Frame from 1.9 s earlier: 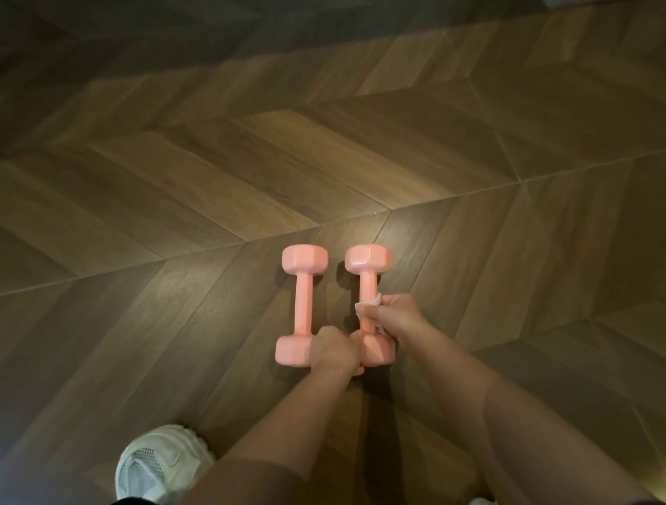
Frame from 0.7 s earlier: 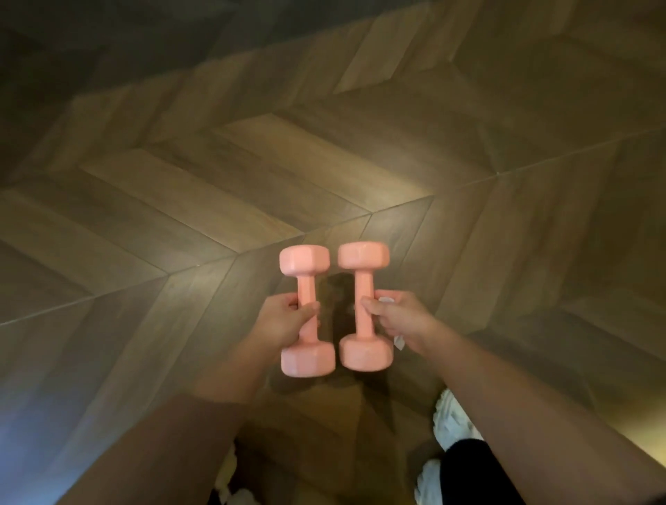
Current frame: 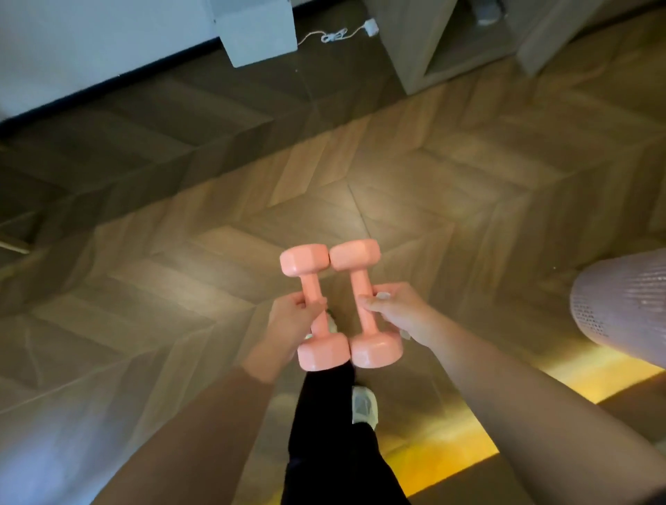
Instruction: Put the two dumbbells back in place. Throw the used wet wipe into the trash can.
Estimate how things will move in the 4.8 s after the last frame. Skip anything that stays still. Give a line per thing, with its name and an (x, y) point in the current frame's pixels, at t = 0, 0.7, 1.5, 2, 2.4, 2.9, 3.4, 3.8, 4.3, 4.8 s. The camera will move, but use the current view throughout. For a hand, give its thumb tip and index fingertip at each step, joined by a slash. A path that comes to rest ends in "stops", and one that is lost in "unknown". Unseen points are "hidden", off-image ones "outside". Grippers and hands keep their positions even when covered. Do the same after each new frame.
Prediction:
pink dumbbell: (314, 306) (386, 124) (366, 83) (370, 81) (369, 82) (372, 75) stops
pink dumbbell: (365, 303) (420, 117) (390, 72) (392, 70) (391, 75) (392, 69) stops
white wet wipe: (395, 318) (431, 110) hidden hidden hidden hidden hidden (418, 79) (439, 47) outside
left hand: (321, 303)/(322, 306) (391, 120)/(391, 124) (369, 76)/(367, 82) (374, 73)/(369, 80) (373, 74)/(369, 82) (387, 101)/(381, 83) (383, 97)/(382, 83) (383, 95)/(386, 84) (440, 61)/(439, 68) outside
right hand: (359, 298)/(360, 287) (417, 107)/(417, 111) (387, 67)/(389, 73) (389, 70)/(389, 69) (387, 69)/(389, 73) (400, 90)/(393, 86) (401, 88)/(395, 80) (408, 79)/(408, 74) (446, 41)/(440, 28) outside

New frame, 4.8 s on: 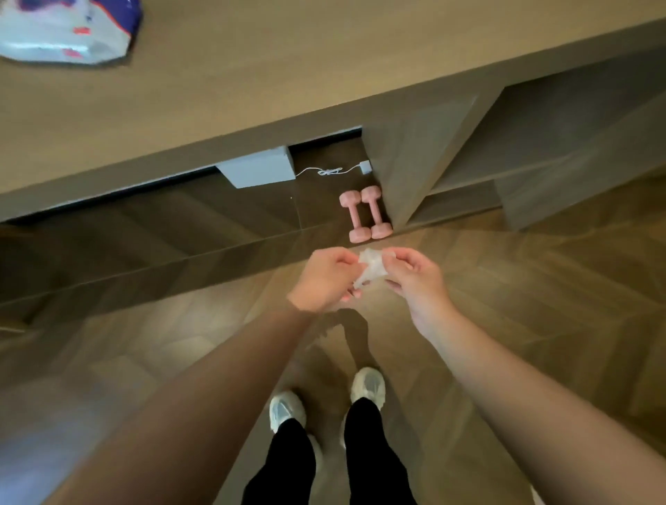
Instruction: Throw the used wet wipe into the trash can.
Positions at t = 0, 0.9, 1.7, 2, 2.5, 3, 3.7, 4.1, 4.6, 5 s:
white wet wipe: (370, 267) outside outside outside outside outside outside outside outside outside
left hand: (361, 266)/(362, 272) outside outside outside outside outside outside outside outside outside
right hand: (383, 258)/(380, 252) outside outside outside outside outside outside outside outside outside

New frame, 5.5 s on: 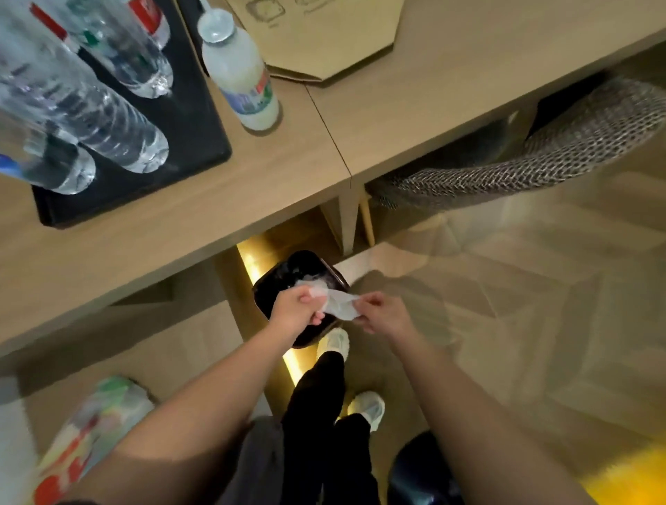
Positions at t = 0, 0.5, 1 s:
white wet wipe: (336, 302) (320, 306) (303, 309)
left hand: (321, 299)/(321, 299) (303, 298)/(307, 302) (290, 305)/(291, 304)
right hand: (356, 302)/(356, 303) (337, 306)/(333, 305) (320, 308)/(315, 306)

